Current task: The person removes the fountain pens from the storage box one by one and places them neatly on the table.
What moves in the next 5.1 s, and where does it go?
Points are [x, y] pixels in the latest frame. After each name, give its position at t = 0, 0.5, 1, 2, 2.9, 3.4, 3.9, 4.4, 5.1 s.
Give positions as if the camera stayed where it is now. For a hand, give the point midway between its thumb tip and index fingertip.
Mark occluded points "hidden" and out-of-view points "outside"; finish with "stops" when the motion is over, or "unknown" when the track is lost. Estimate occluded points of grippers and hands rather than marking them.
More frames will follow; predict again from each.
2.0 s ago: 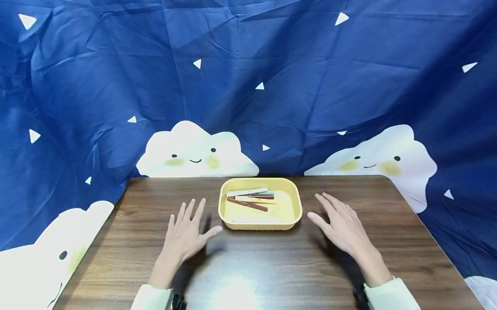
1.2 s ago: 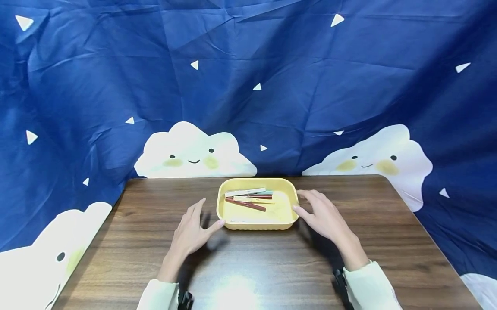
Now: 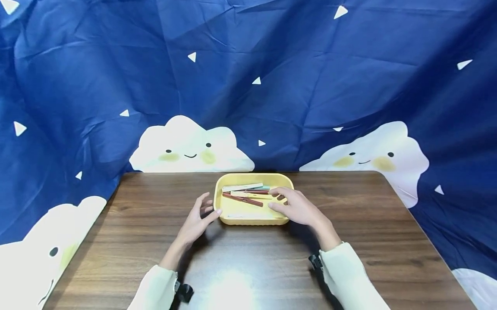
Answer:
pale green fountain pen: [248, 216] [248, 216] [248, 216] [250, 209] [258, 190] [266, 188] [275, 187] [282, 188] [292, 188]
right hand: [274, 199] [263, 202] [259, 210] [266, 212] [278, 199] [283, 197] [291, 196] [297, 197] [308, 197]

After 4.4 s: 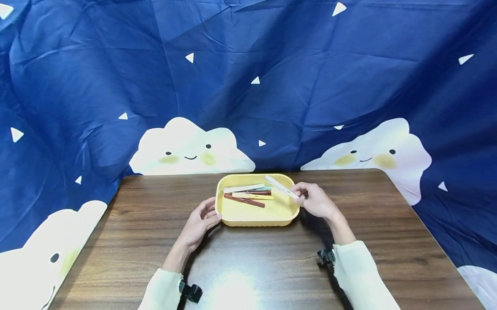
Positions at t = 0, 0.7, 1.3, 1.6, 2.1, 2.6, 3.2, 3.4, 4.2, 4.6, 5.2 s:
pale green fountain pen: [283, 188] [294, 188] [300, 191] [303, 191] [309, 191] [315, 189] [318, 193] stops
right hand: [299, 197] [310, 197] [315, 196] [318, 195] [326, 194] [331, 193] [334, 196] [335, 198] [336, 197] [336, 196] [337, 193]

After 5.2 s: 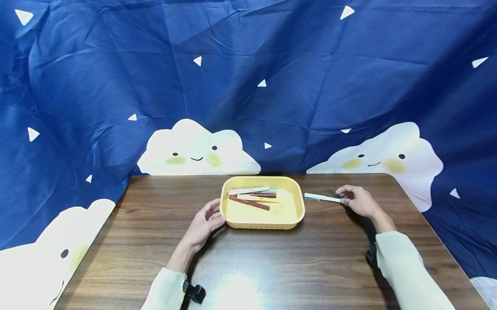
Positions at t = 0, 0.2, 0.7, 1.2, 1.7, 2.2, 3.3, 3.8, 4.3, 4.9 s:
right hand: [343, 197] [344, 195] [344, 193] [337, 188] [327, 187] [313, 187] [292, 191] [284, 194] [276, 200] [267, 216]

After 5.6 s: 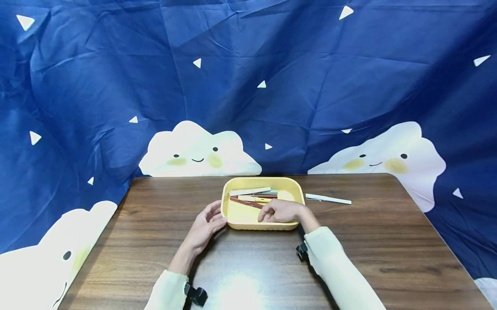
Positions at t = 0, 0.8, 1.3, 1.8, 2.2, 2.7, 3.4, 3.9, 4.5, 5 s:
pale green fountain pen: hidden hidden [257, 219] [262, 215] [265, 212] [271, 210] [277, 209] [287, 207] [296, 207] [300, 205]
right hand: [269, 221] [271, 221] [270, 218] [274, 216] [278, 213] [285, 212] [291, 211] [301, 210] [310, 209] [313, 208]

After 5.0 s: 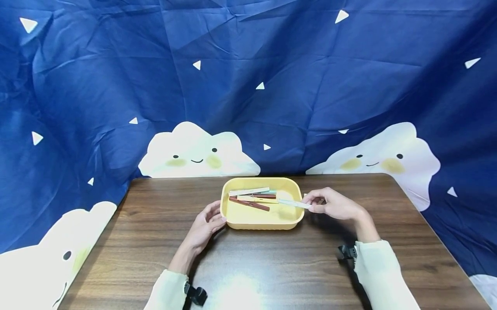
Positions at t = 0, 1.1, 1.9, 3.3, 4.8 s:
pale green fountain pen: [298, 204] [320, 202] [327, 202] [328, 202] [338, 204]
right hand: [311, 207] [330, 207] [338, 208] [337, 205] [330, 194]

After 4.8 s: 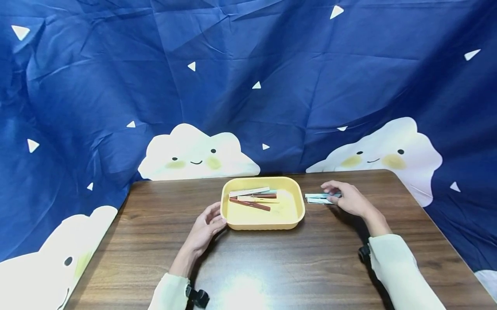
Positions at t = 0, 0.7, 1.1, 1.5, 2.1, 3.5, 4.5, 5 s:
right hand: [330, 193] [317, 188] [309, 189] [296, 192] [281, 199] [270, 210] [272, 206] [277, 204]

